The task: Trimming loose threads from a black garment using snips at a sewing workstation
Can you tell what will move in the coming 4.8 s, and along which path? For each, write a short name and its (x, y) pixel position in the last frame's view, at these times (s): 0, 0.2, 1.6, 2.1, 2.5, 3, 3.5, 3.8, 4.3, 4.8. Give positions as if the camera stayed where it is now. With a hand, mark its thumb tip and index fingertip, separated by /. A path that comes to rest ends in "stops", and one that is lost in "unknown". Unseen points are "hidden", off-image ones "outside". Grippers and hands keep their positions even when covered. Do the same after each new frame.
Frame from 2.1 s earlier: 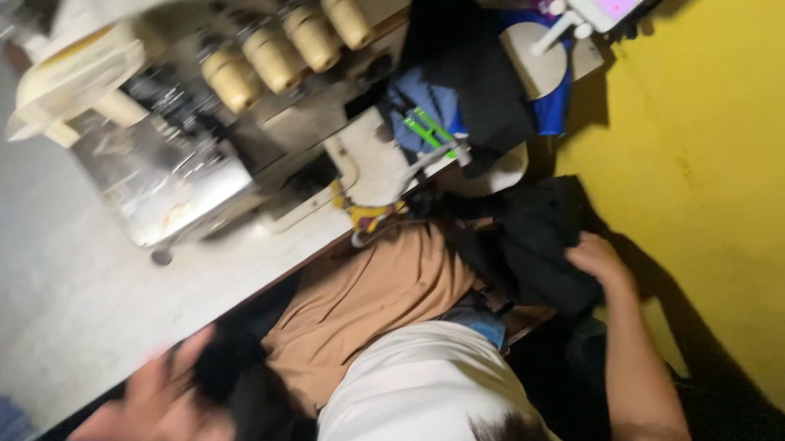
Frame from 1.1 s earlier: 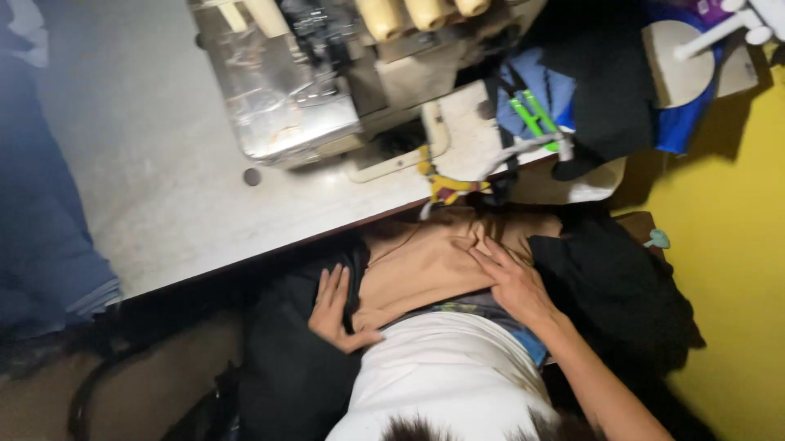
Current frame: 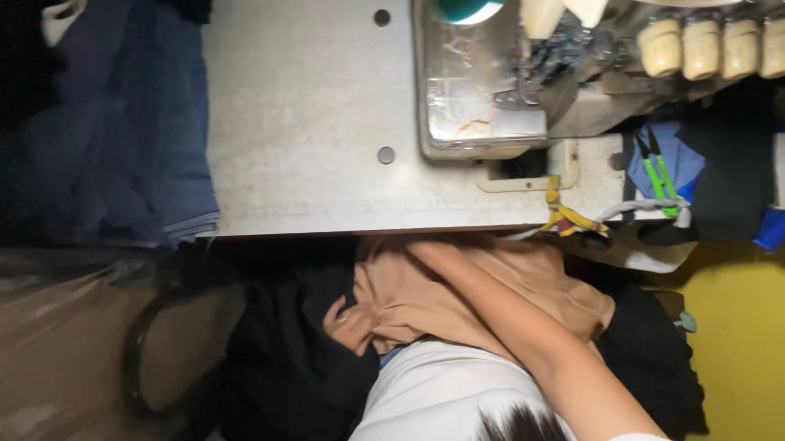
black ribbed garment piece: hidden hidden hidden hidden hidden (643, 341) (636, 354) (632, 351) (636, 351) (700, 360)
tan cloth: (478, 294) (469, 299) (479, 296) (490, 296) (526, 301) (550, 304) stops
large stack of black ribbed fabric: (294, 349) (284, 347) hidden hidden hidden (323, 279) stops
left hand: (372, 330)/(376, 318) (363, 356)/(364, 352) unknown
right hand: (398, 236)/(406, 229) (403, 246)/(408, 246) (432, 349)/(422, 358) (411, 378)/(402, 379) (460, 373)/(444, 361) (654, 375)/(666, 363) (669, 409)/(675, 410) (660, 398)/(670, 405) (680, 407)/(686, 411) outside

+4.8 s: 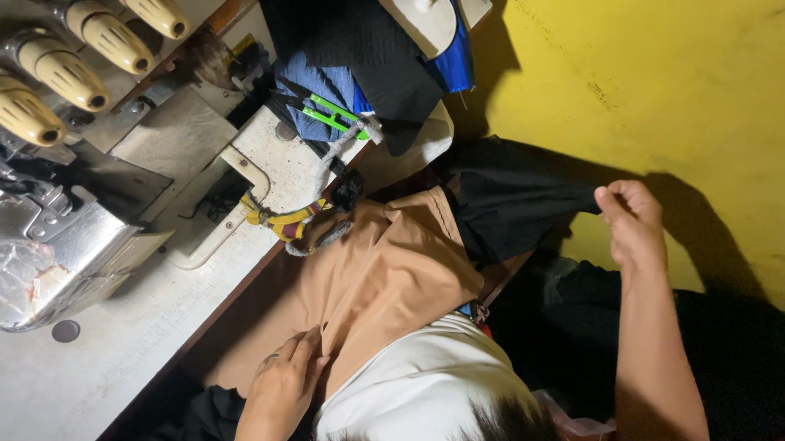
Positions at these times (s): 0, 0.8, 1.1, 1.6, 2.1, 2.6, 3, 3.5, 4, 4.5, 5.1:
black ribbed garment piece: (521, 198) (580, 168) (453, 220) outside outside (57, 247) outside outside stops
black ribbed fabric panel: hidden hidden hidden hidden hidden hidden hidden (80, 359) outside outside outside
large stack of black ribbed fabric: (202, 416) (202, 416) (202, 416) outside outside (185, 435) outside outside outside outside outside
left hand: (324, 359)/(318, 331) (315, 354)/(310, 325) (324, 428)/(278, 340) outside unknown
right hand: (601, 190)/(608, 192) (734, 98)/(746, 98) (403, 327)/(399, 328) (246, 403)/(212, 382) (137, 251)/(134, 235) (165, 244)/(165, 226) (37, 334)/(8, 303) (137, 269)/(132, 259) (211, 342)/(220, 332) (156, 241)/(181, 248) (184, 285)/(204, 277)

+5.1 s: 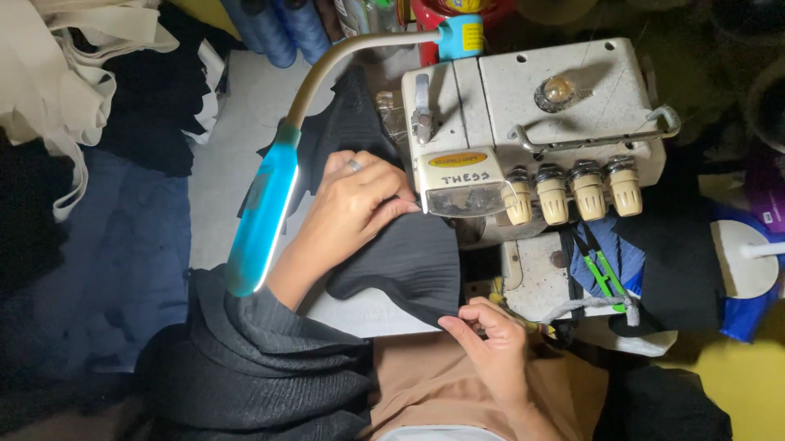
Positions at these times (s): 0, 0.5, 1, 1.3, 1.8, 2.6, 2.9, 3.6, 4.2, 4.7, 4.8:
black ribbed garment piece: (294, 147) (294, 147) (254, 186) (249, 200) (371, 243) (370, 241) (349, 221) (302, 172) (374, 164) (364, 298) (371, 315)
black ribbed fabric panel: (392, 245) (391, 255) (373, 218) (382, 222) (390, 246) (393, 242) (375, 226) hidden hidden hidden hidden
large stack of black ribbed fabric: (258, 367) (257, 369) (265, 381) (267, 384) outside outside (263, 434) (264, 397) (283, 345) (202, 428) (196, 440)
left hand: (418, 203)/(403, 207) (404, 205)/(392, 212) (426, 259)/(421, 211) (417, 229)/(417, 186) (422, 373)/(431, 363) (450, 390)/(440, 362) (419, 317)/(424, 295) (416, 229)/(387, 192) (314, 135)/(301, 130) (337, 401)/(365, 400) (354, 437)/(391, 440)
right hand: (445, 319)/(460, 325) (447, 337)/(458, 348) (447, 333)/(453, 327) (444, 334)/(458, 302) (478, 336)/(454, 310) (465, 359)/(466, 325) (446, 352)/(453, 314) (445, 277)/(434, 252) (437, 337)/(418, 317) (456, 282)/(396, 304) (440, 295)/(399, 311)

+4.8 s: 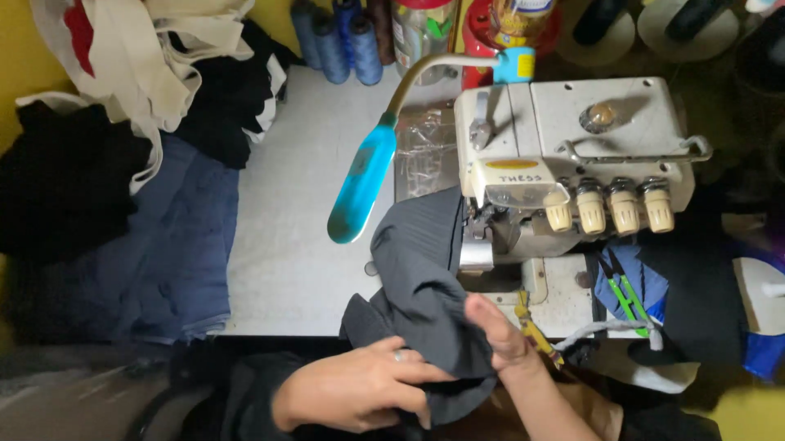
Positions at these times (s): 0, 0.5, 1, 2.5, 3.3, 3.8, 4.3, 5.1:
black ribbed garment piece: (420, 294) (419, 276) (425, 320) (422, 306) (400, 231) (415, 200) (415, 181) (410, 185)
large stack of black ribbed fabric: (245, 398) (270, 429) (270, 422) (287, 400) (236, 319) (299, 345) (320, 350) (317, 348)
left hand: (387, 414)/(424, 420) (416, 329)/(438, 325) (459, 291)/(446, 302) (450, 257)/(444, 252) (340, 61)/(358, 53) (440, 258)/(433, 228) (446, 227)/(449, 213) (467, 243)/(463, 196)
right hand: (472, 294)/(430, 307) (439, 361)/(451, 373) (484, 387)/(497, 389) (423, 328)/(455, 344) (460, 333)/(461, 305) (456, 304)/(460, 299) (467, 317)/(484, 343) (475, 306)/(488, 304)

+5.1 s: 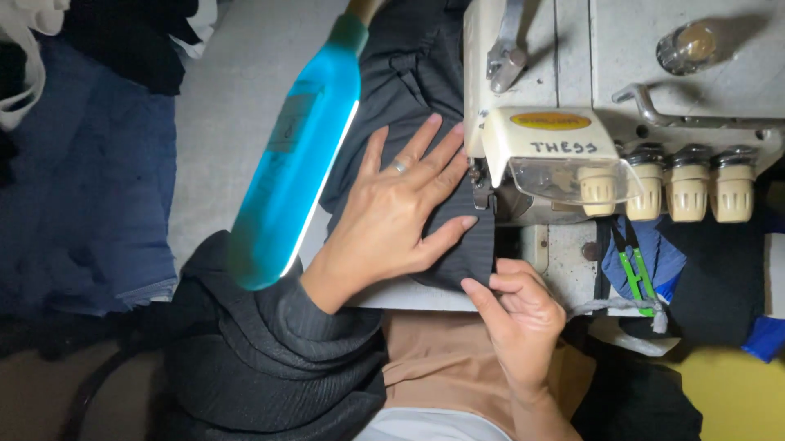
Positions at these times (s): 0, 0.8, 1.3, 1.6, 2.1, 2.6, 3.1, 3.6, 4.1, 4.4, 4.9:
green thread snips: (635, 269) (635, 269) (635, 269) (635, 269) (635, 269) (635, 269) (635, 269) (635, 269) (642, 271) (637, 291) (282, 303)
black ribbed garment piece: (399, 135) (406, 194) (406, 189) (406, 191) (398, 192) (388, 166) (318, 126) (381, 207) (347, 244) (321, 305) (346, 282)
large stack of black ribbed fabric: (270, 355) outside outside outside outside (247, 424) (250, 376) (235, 409) (219, 435) outside outside
left hand: (469, 221)/(469, 157) (451, 359)/(460, 349) (455, 360)/(457, 353) (453, 366)/(466, 357) (472, 374)/(468, 319) (443, 265)/(438, 254) (451, 197)/(439, 155) (379, 162)/(339, 89) (265, 241)/(249, 245) (166, 298)/(174, 304) (202, 315)/(198, 343)
right hand: (470, 288)/(486, 288) (486, 345)/(488, 296) (483, 351)/(484, 298) (483, 354)/(480, 301) (474, 346)/(489, 308) (457, 289)/(470, 257) (472, 267)/(463, 238) (593, 283)/(597, 265) (628, 277)/(657, 258) (655, 305)/(656, 294) (305, 316)/(298, 282)

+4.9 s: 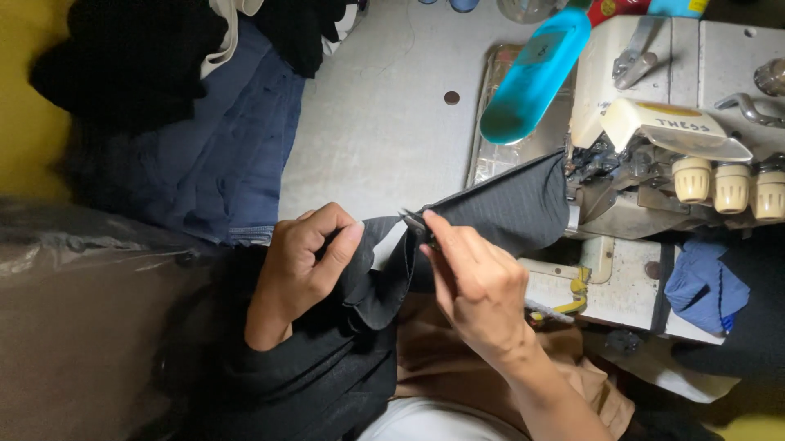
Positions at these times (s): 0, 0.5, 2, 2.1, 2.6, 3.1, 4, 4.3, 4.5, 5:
green thread snips: (420, 228) (682, 292) (701, 285) stops
large stack of black ribbed fabric: (288, 374) (342, 348) (384, 300) (385, 297) (355, 322) (367, 332) (367, 329) (370, 333) (364, 342) (350, 342)
left hand: (355, 226)/(345, 249) (530, 317)/(503, 292) (548, 225)/(574, 184) (547, 223)/(574, 183) (456, 239)/(449, 182) (367, 235)/(371, 226) (347, 223)/(328, 212) (392, 236)/(369, 206) (441, 273)/(428, 246) (432, 251)/(412, 251)
right hand: (431, 245)/(435, 214) (661, 290)/(691, 269) (489, 321)/(495, 298) (483, 324)/(487, 302) (478, 306)/(475, 299) (490, 300)/(486, 287) (495, 294)/(490, 286) (497, 294)/(495, 300) (494, 296)/(493, 299) (495, 293)/(499, 287)

